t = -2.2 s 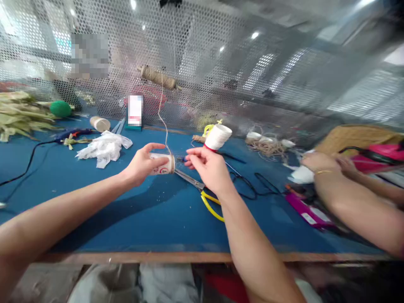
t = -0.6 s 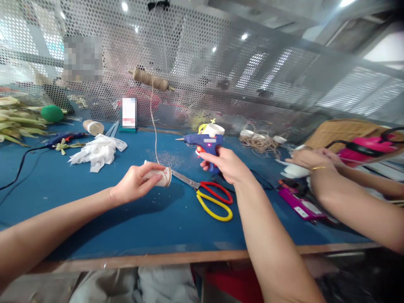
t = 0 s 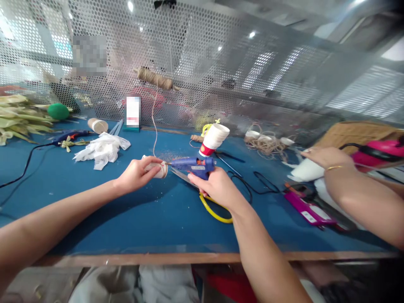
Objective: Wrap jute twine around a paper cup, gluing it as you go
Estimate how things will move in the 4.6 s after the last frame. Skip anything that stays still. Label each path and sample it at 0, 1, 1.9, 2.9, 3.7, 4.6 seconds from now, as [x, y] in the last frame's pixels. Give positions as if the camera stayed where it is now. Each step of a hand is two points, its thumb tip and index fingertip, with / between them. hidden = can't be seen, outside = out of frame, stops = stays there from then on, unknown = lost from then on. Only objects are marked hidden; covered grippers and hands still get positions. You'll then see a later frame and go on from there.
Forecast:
left hand: [159, 168]/[160, 163] [159, 166]/[160, 163] [159, 170]/[161, 165] [159, 169]/[161, 164] [159, 166]/[159, 164] [160, 177]/[165, 171]

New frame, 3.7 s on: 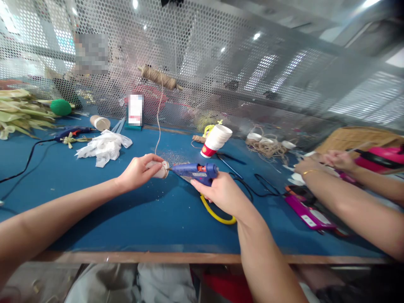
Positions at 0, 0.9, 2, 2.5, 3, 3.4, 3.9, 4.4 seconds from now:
white paper cup with twine wrapping: [158, 168] [159, 168] [158, 167] [159, 165] [161, 169] [165, 176] [166, 180] [166, 179]
blue hot glue gun: [199, 172] [201, 167] [202, 172] [210, 150] [196, 161] hidden hidden hidden
jute twine strand: [158, 125] [158, 125] [158, 125] [158, 125] [158, 125] [173, 123] [177, 127] [175, 126]
left hand: [161, 165]/[162, 163] [163, 176]/[167, 170] [161, 165]/[162, 161] [161, 170]/[164, 162] [164, 178]/[169, 171] [166, 178]/[170, 169] stops
right hand: [194, 179]/[196, 185] [194, 175]/[198, 179] [194, 180]/[199, 188] [203, 154]/[206, 158] [193, 157]/[197, 161] [170, 159]/[171, 162] [177, 159]/[179, 162] [175, 162]/[176, 165]

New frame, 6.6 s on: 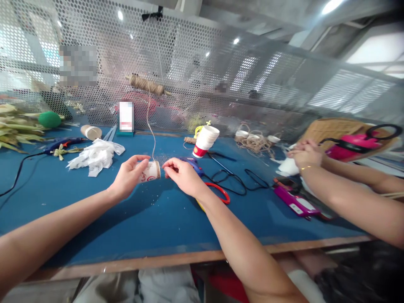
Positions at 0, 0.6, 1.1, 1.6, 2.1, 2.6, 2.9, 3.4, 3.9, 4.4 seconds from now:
white paper cup with twine wrapping: [149, 171] [150, 170] [149, 171] [151, 171] [151, 171] [158, 174] [166, 187] [170, 191] [166, 185] [160, 176]
jute twine strand: [151, 130] [151, 130] [151, 130] [151, 130] [151, 130] [157, 132] [162, 134] [155, 131] [143, 134] [139, 137]
left hand: [150, 160]/[150, 160] [150, 160]/[150, 160] [150, 160]/[149, 159] [152, 164]/[153, 161] [154, 165]/[155, 155] [159, 180]/[163, 164] [165, 200]/[178, 184] [169, 206]/[181, 188] [167, 193]/[173, 175] [161, 183]/[165, 166]
right hand: [165, 168]/[164, 171] [167, 170]/[170, 171] [165, 179]/[166, 181] [157, 177]/[163, 176] [158, 183]/[164, 180] [167, 162]/[166, 164] [169, 155]/[164, 162] [159, 138]/[154, 136] [158, 170]/[157, 174] [172, 162]/[164, 172]

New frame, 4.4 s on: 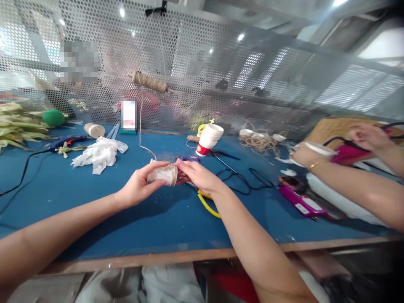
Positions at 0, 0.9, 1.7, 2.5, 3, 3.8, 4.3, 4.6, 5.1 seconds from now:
white paper cup with twine wrapping: [163, 174] [160, 180] [154, 176] stops
blue hot glue gun: [191, 160] [194, 156] [190, 166] [189, 170] [189, 172] [188, 169] [189, 171] [188, 173] [188, 169]
left hand: [165, 181]/[168, 164] [163, 188]/[167, 174] [156, 169]/[158, 169] [155, 169]/[158, 169] stops
right hand: [175, 160]/[167, 170] [195, 164]/[195, 160] [185, 177]/[187, 180] [185, 179]/[189, 182] [185, 181]/[190, 184] [184, 177]/[188, 179] [186, 180]/[190, 182] [187, 183]/[195, 186] [184, 177]/[189, 179]

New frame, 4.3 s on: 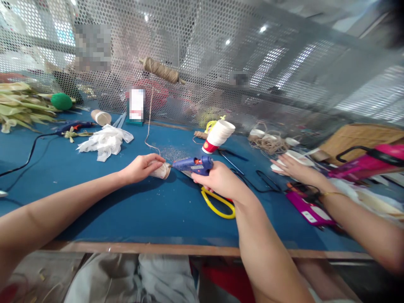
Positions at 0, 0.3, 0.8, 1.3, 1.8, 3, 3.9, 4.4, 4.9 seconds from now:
white paper cup with twine wrapping: [160, 170] [160, 170] [160, 170] [161, 170] [160, 171] [160, 170] [161, 168] [167, 170] [172, 179]
blue hot glue gun: [197, 166] [196, 167] [196, 163] [197, 163] [197, 166] [197, 167] [204, 149] [197, 156] [199, 156]
left hand: [161, 164]/[164, 163] [161, 163]/[164, 163] [161, 165]/[164, 164] [161, 164]/[164, 164] [162, 164]/[165, 164] [161, 164]/[164, 163] [162, 166]/[166, 163] [167, 180]/[175, 172] [170, 189]/[180, 180]
right hand: [191, 175]/[196, 178] [192, 178]/[200, 182] [190, 172]/[195, 175] [190, 173]/[196, 178] [192, 176]/[198, 179] [192, 176]/[198, 180] [197, 154]/[199, 156] [195, 154]/[200, 159] [173, 167]/[172, 169]

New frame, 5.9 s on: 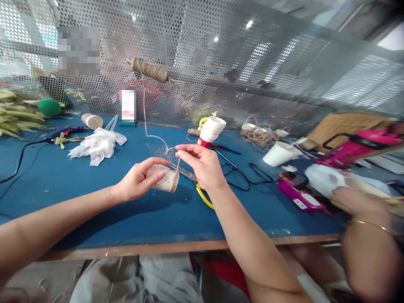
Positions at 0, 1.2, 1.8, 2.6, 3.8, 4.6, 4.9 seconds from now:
white paper cup with twine wrapping: [164, 178] [163, 176] [160, 164] [155, 163] [159, 173] stops
blue hot glue gun: [191, 153] [191, 153] [191, 153] [191, 153] [195, 156] [193, 163] [194, 164]
jute twine strand: [151, 136] [147, 135] [142, 121] stops
left hand: [164, 174]/[168, 165] [161, 173]/[166, 165] [157, 165]/[161, 154] [157, 158]/[162, 151] [160, 173]/[163, 166] [157, 165]/[159, 166] [157, 164]/[158, 165]
right hand: [179, 152]/[177, 148] [170, 161]/[168, 157] [177, 151]/[176, 155] [168, 166]/[171, 169] [195, 162]/[195, 160] [187, 171]/[189, 171] [187, 173]/[192, 177]

